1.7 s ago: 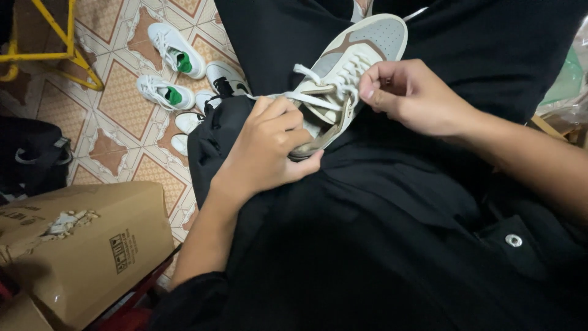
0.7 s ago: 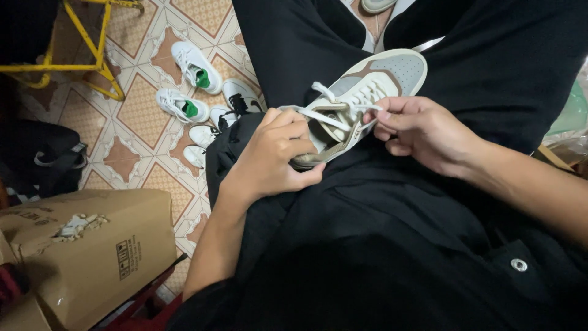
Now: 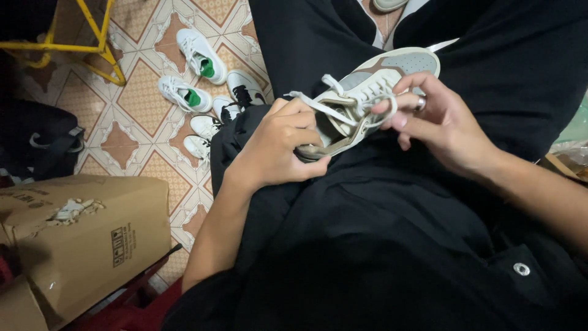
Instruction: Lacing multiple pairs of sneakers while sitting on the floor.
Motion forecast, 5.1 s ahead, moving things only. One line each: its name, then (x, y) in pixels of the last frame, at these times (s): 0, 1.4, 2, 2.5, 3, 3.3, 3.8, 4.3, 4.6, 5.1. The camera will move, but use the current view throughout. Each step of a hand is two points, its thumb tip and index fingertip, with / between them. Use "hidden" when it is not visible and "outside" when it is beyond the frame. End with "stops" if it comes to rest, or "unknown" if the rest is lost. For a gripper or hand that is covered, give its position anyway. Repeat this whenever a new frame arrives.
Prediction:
white shoelace: (372, 101) (381, 96) (399, 79) (404, 80) (371, 85) (374, 83) (400, 103) (401, 84) (376, 102) (382, 104)
left hand: (328, 152)/(311, 152) (327, 152)/(319, 149) (327, 152)/(319, 148) (328, 153)/(319, 150) (327, 153)/(317, 150) (328, 156)/(316, 151) (333, 166)/(324, 158) (334, 124)/(335, 105) (336, 122)/(343, 96) (335, 101)/(341, 92)
right hand: (392, 123)/(395, 96) (368, 130)/(400, 102) (420, 94)/(441, 70) (419, 86)/(453, 66) (368, 129)/(387, 106) (369, 120)/(380, 115) (420, 163)/(433, 148) (437, 99)/(433, 76) (384, 129)/(370, 109) (362, 115)/(362, 99)

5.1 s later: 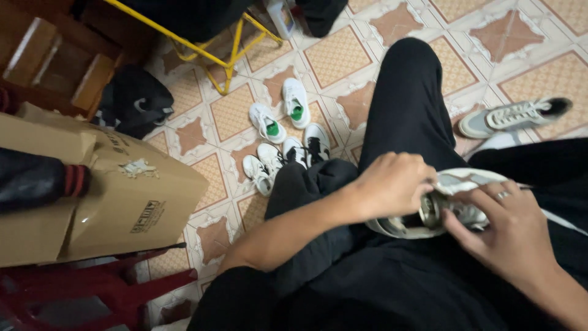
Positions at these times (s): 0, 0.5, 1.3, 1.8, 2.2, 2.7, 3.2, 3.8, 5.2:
grey and white sneaker: (446, 206) (450, 214) (439, 194) (456, 215) (458, 217) (458, 220) stops
white shoelace: (470, 211) (481, 193) hidden hidden hidden hidden hidden (527, 179) (504, 169)
left hand: (427, 189)/(434, 185) (444, 186)/(446, 191) (419, 154)/(410, 155) (430, 176)/(444, 183) (429, 180)/(444, 185) (447, 189)/(452, 185) (433, 180)/(448, 184) (438, 186)/(452, 187) (440, 185)/(450, 187)
right hand: (446, 212)/(452, 199) (470, 199)/(471, 196) (427, 153)/(451, 160) (450, 181)/(462, 191) (450, 185)/(459, 194) (455, 191)/(464, 195) (453, 190)/(461, 195) (457, 194)/(464, 197) (460, 194)/(466, 197)

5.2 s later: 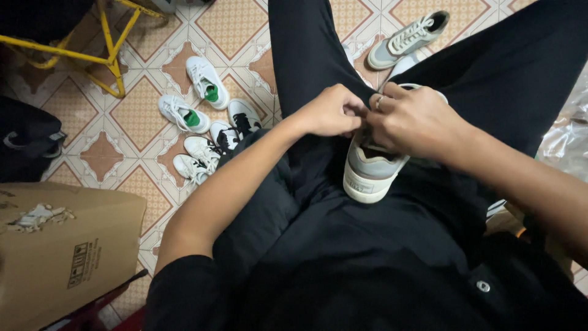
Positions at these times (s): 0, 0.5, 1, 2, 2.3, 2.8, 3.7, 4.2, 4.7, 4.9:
white shoelace: (404, 87) (406, 87) (427, 88) (412, 88) (413, 85) (406, 97) (411, 85) (396, 126) (392, 116) (392, 115)
left hand: (358, 120)/(368, 120) (366, 124)/(376, 124) (368, 121)/(375, 122) (369, 119)/(385, 122) (367, 120)/(370, 128) (369, 123)/(382, 121) (367, 124)/(358, 127) (371, 124)/(376, 123) (367, 121)/(370, 116) (366, 120)/(370, 117)
right hand: (376, 123)/(381, 125) (379, 136)/(394, 132) (376, 125)/(389, 128) (386, 122)/(400, 131) (385, 123)/(393, 130) (395, 147)/(395, 153) (380, 135)/(380, 135) (401, 175)/(402, 180) (398, 137)/(406, 132) (399, 142)/(398, 139)

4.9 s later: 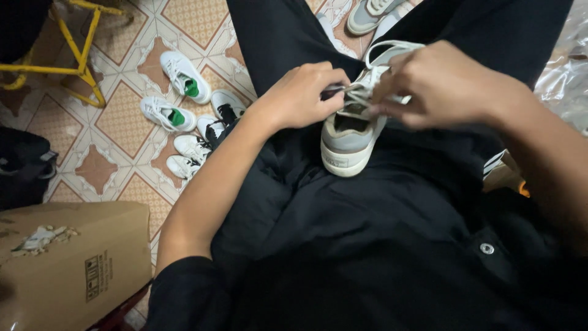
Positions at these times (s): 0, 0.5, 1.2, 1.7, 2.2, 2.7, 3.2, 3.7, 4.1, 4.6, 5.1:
grey and white sneaker: (363, 112) (366, 112) (369, 122) (370, 117) (373, 117) (379, 118) (377, 116) (372, 117) (379, 114) (374, 110) (383, 112)
white shoelace: (366, 87) (380, 112) (382, 141) (385, 138) (387, 137) (390, 134) (387, 135) (387, 107) (420, 87) (384, 97) (425, 36)
left hand: (341, 97)/(346, 92) (338, 96)/(345, 94) (352, 99)/(358, 98) (360, 104)/(357, 102) (365, 107)/(370, 105) (369, 113)/(368, 115) (371, 108)/(357, 117) (341, 108)/(355, 113) (347, 112)/(348, 121) (350, 121)/(351, 121) (357, 128)/(364, 122)
right hand: (377, 114)/(376, 112) (410, 155)/(409, 161) (375, 99)/(370, 94) (391, 97)/(391, 93) (393, 91)/(372, 86) (384, 100)/(382, 83) (381, 91)/(375, 87) (393, 71)/(380, 77) (450, 71)/(443, 61) (391, 95)/(426, 108) outside/(499, 12)

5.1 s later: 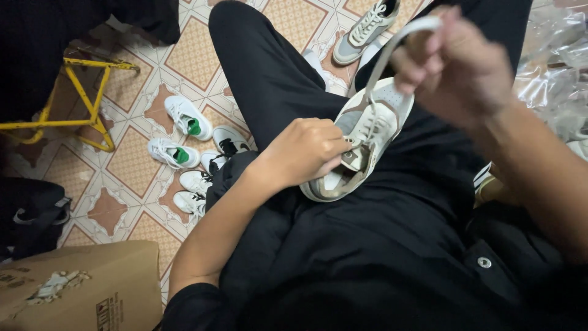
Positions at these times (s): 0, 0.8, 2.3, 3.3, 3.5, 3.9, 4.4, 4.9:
grey and white sneaker: (360, 140) (353, 139) (351, 131) (356, 127) (347, 128) (349, 131) (353, 128) (357, 132)
white shoelace: (377, 78) (360, 114) (362, 118) (357, 148) (350, 154) (349, 160) stops
left hand: (339, 156)/(344, 150) (330, 137)/(338, 126) (336, 123)/(347, 120) (335, 127)/(342, 123) (335, 127)/(340, 124) (340, 131)/(343, 131) stops
right hand: (435, 44)/(432, 56) (386, 81)/(381, 74) (372, 125)/(376, 114) (367, 162)/(370, 157) (357, 129)/(356, 119) (357, 137)/(357, 131) (351, 127)/(357, 119) (353, 117)/(350, 117)

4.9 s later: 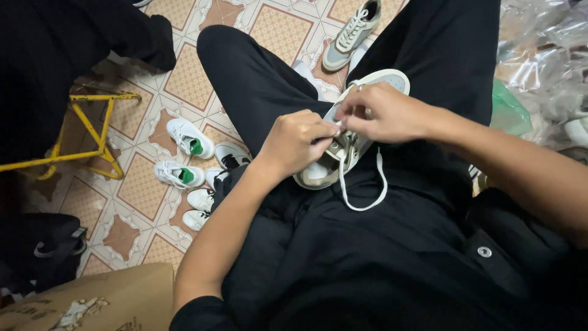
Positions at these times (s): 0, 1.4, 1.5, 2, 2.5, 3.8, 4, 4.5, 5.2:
grey and white sneaker: (349, 133) (344, 140) (346, 141) (351, 138) (352, 140) (353, 142) (357, 143) (352, 139) (356, 143)
white shoelace: (347, 161) (348, 158) (348, 157) (352, 163) (357, 141) (352, 148) (368, 112) (368, 117) (378, 109)
left hand: (331, 133)/(333, 134) (333, 142)/(341, 137) (335, 143)/(341, 138) (333, 146)/(347, 145) (335, 136)/(340, 140) (333, 145)/(333, 149) (321, 156)/(338, 149) (334, 142)/(342, 141) (336, 147)/(344, 147)
right hand: (344, 120)/(341, 120) (345, 124)/(345, 116) (348, 123)/(350, 113) (352, 128)/(338, 120) (352, 118)/(352, 114) (356, 114)/(372, 133) (401, 58)/(412, 76) (375, 93)/(404, 103) (413, 38)/(412, 50)

